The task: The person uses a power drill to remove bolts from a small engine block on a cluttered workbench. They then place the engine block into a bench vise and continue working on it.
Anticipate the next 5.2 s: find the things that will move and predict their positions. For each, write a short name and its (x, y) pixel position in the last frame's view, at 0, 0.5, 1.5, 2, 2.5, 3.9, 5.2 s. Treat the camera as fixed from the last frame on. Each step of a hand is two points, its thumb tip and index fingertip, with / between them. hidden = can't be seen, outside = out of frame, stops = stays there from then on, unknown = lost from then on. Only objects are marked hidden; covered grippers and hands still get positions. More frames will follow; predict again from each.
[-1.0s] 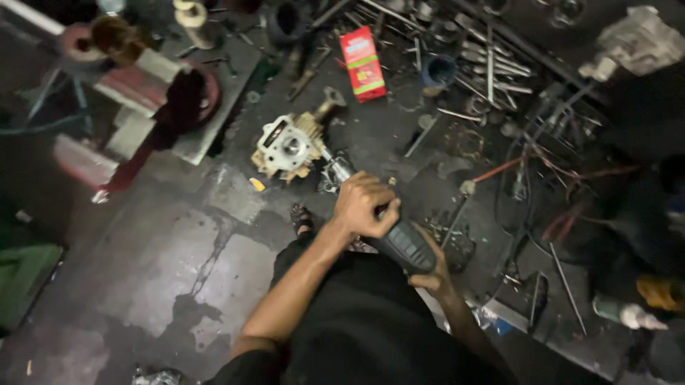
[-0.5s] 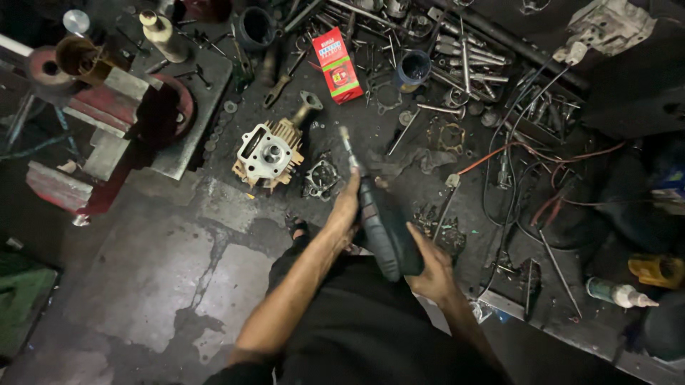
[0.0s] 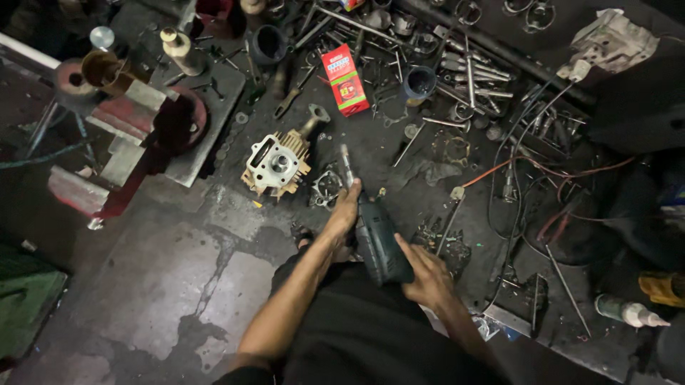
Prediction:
gray power drill: (375, 233) (397, 190) (374, 192) (376, 180) stops
tan and silver engine cylinder head: (276, 165) (276, 165) (276, 165) (276, 165) (280, 166) (301, 180) (140, 169)
left hand: (356, 179)/(351, 188) (396, 143)/(388, 139) (307, 258)/(313, 254) (273, 248)/(284, 244) (221, 238)/(231, 234) (260, 140)/(275, 147) (92, 129)/(123, 129)
right hand: (408, 280)/(399, 233) (414, 239)/(412, 191) (379, 236)/(383, 200) (331, 213)/(337, 181) (274, 182)/(303, 148) (329, 205)/(330, 219) (202, 189)/(207, 209)

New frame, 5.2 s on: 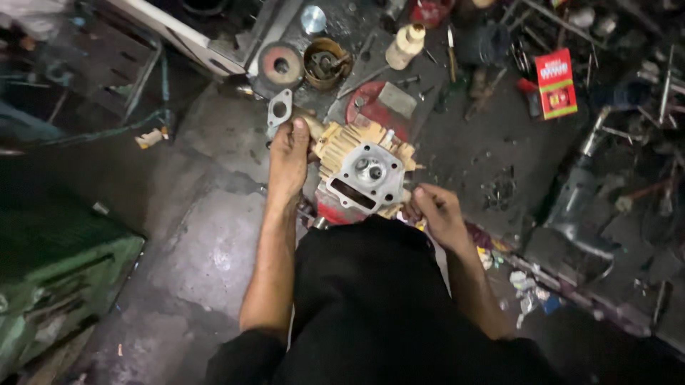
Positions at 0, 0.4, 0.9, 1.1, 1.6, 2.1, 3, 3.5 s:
tan and silver engine cylinder head: (365, 171) (373, 170) (361, 169) (358, 158) (362, 147) (437, 246) (409, 243) (453, 223)
metal vise handle: (303, 213) (303, 213) (303, 217) (299, 219) (322, 216) (329, 226) (351, 262) (351, 262)
left hand: (299, 120)/(314, 116) (307, 130)/(322, 122) (275, 176)/(275, 166) (274, 194)/(279, 188) (320, 214)/(340, 213) (318, 279)/(296, 236) (392, 233)/(410, 211) (373, 246)/(363, 224)
right hand: (418, 190)/(416, 211) (418, 193)/(422, 155) (396, 181)/(369, 170) (397, 166)/(360, 163) (395, 155)/(365, 148) (472, 259)/(449, 183) (417, 307)/(460, 220) (472, 203)/(456, 158)

